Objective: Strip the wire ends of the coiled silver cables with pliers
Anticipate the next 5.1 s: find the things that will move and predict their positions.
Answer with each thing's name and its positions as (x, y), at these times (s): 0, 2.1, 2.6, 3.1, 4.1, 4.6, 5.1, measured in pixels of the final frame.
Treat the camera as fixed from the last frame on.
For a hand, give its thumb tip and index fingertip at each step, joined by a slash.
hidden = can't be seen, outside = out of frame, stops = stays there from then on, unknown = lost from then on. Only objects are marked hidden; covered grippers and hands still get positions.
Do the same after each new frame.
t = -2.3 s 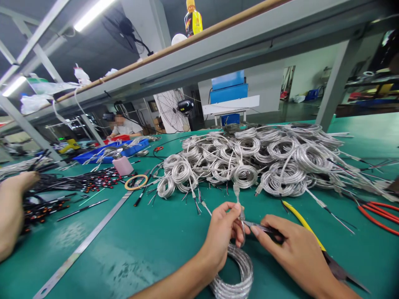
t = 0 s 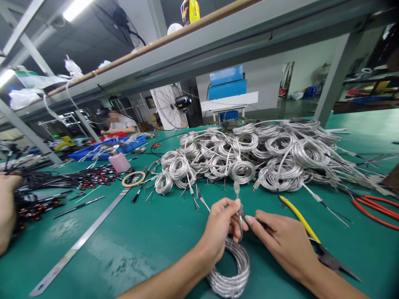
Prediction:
slim metal knife: (263, 223) hidden hidden (273, 210) (269, 202) (266, 204) (265, 224)

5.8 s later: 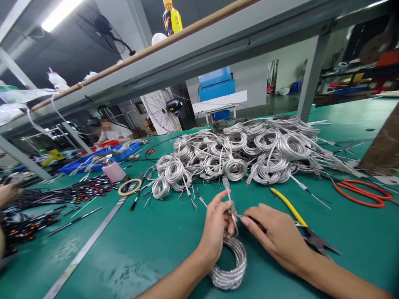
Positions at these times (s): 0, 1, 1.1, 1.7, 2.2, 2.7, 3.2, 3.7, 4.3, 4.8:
slim metal knife: (256, 223) (257, 220) (257, 219) (258, 218) (258, 219) (257, 219) (259, 221) (258, 221) (261, 216) (259, 221)
right hand: (244, 218)/(243, 224) (245, 218)/(244, 218) (247, 218)/(244, 218) (245, 213)/(252, 225) (244, 213)/(251, 225) (243, 214)/(251, 226) (246, 216)/(243, 219) (244, 217)/(242, 217) (246, 215)/(243, 213) (244, 216)/(243, 217)

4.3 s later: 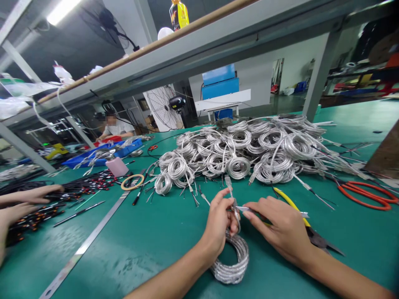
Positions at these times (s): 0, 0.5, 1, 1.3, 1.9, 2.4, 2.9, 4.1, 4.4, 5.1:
coiled silver cable: (229, 257) (229, 257) (229, 258) (228, 257) (226, 256) (227, 260) (227, 259) (229, 247) stops
slim metal knife: (263, 214) (260, 219) (263, 208) (272, 194) (372, 216) outside stops
yellow-handled pliers: (304, 223) (304, 223) (304, 223) (304, 223) (304, 223) (304, 223) (291, 205) (259, 200) (259, 201) (262, 197)
left hand: (234, 198)/(232, 189) (235, 198)/(233, 189) (235, 197)/(233, 189) (250, 202)/(236, 187) (257, 209)/(248, 194) (261, 211)/(255, 209) (244, 201)/(242, 195) (247, 200)/(245, 207) (248, 201)/(249, 209) (250, 203)/(250, 205)
right hand: (249, 212)/(245, 211) (246, 214)/(245, 215) (252, 206)/(249, 204) (265, 193)/(260, 189) (367, 214)/(360, 209) (290, 236)/(279, 230) (286, 186)/(275, 189) (243, 199)/(236, 188) (245, 198)/(238, 190) (248, 194)/(241, 194)

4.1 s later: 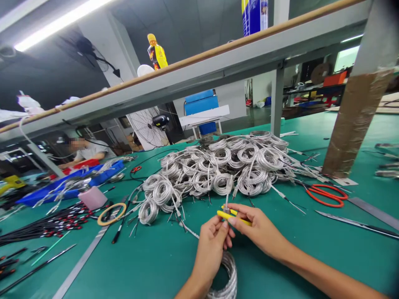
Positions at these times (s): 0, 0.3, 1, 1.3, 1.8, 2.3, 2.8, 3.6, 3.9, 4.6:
yellow-handled pliers: (243, 218) (244, 220) (246, 215) (245, 224) (246, 216) (247, 213) (245, 226) (247, 222) (247, 216) (246, 225)
left hand: (233, 220)/(233, 227) (235, 220)/(237, 229) (236, 223)/(238, 224) (234, 221)/(236, 235) (237, 220)/(238, 225) (241, 226)/(235, 221) (236, 220)/(237, 232) (235, 221)/(237, 239) (237, 222)/(240, 237) (230, 220)/(230, 236)
right hand: (230, 219)/(224, 208) (232, 218)/(225, 209) (234, 213)/(229, 213) (233, 224)/(227, 207) (236, 212)/(228, 209) (236, 209)/(228, 212) (232, 226)/(226, 204) (235, 220)/(228, 208) (235, 214)/(230, 216) (233, 226)/(227, 208)

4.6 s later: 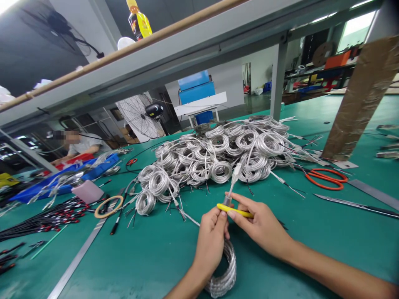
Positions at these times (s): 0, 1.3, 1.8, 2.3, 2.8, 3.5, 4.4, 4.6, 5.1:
yellow-handled pliers: (244, 212) (248, 204) (248, 210) (247, 208) (246, 211) (249, 199) (249, 199) (249, 200) (249, 205)
left hand: (228, 207)/(228, 223) (239, 211)/(238, 209) (233, 207)/(233, 203) (234, 209)/(235, 206) (231, 209)/(232, 202) (233, 209)/(235, 206) (236, 210)/(233, 206) (235, 209)/(232, 204) (230, 208)/(234, 215)
right hand: (231, 213)/(225, 196) (232, 203)/(232, 207) (234, 206)/(227, 195) (231, 205)/(224, 197) (231, 212)/(225, 194) (233, 199)/(227, 199) (235, 195)/(227, 192) (232, 201)/(225, 195) (232, 201)/(227, 195)

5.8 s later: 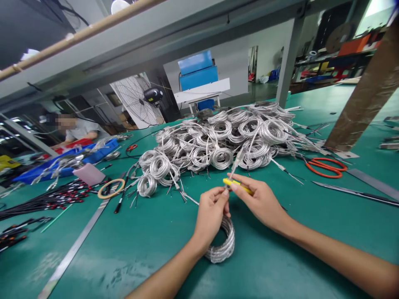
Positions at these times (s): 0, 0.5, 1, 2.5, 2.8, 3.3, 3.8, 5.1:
yellow-handled pliers: (247, 189) (245, 183) (247, 183) (244, 190) (243, 192) (244, 192) (246, 186) (246, 199)
left hand: (231, 189)/(234, 196) (233, 190)/(235, 193) (231, 191)/(231, 186) (230, 193)/(233, 187) (230, 192)/(235, 188) (231, 190)/(236, 185) (231, 190)/(232, 188) (177, 113)/(169, 113)
right hand: (232, 187)/(227, 177) (235, 174)/(232, 181) (230, 182)/(235, 190) (230, 188)/(223, 179) (227, 190)/(222, 181) (227, 194)/(223, 180) (234, 180)/(227, 180) (223, 212)/(227, 214)

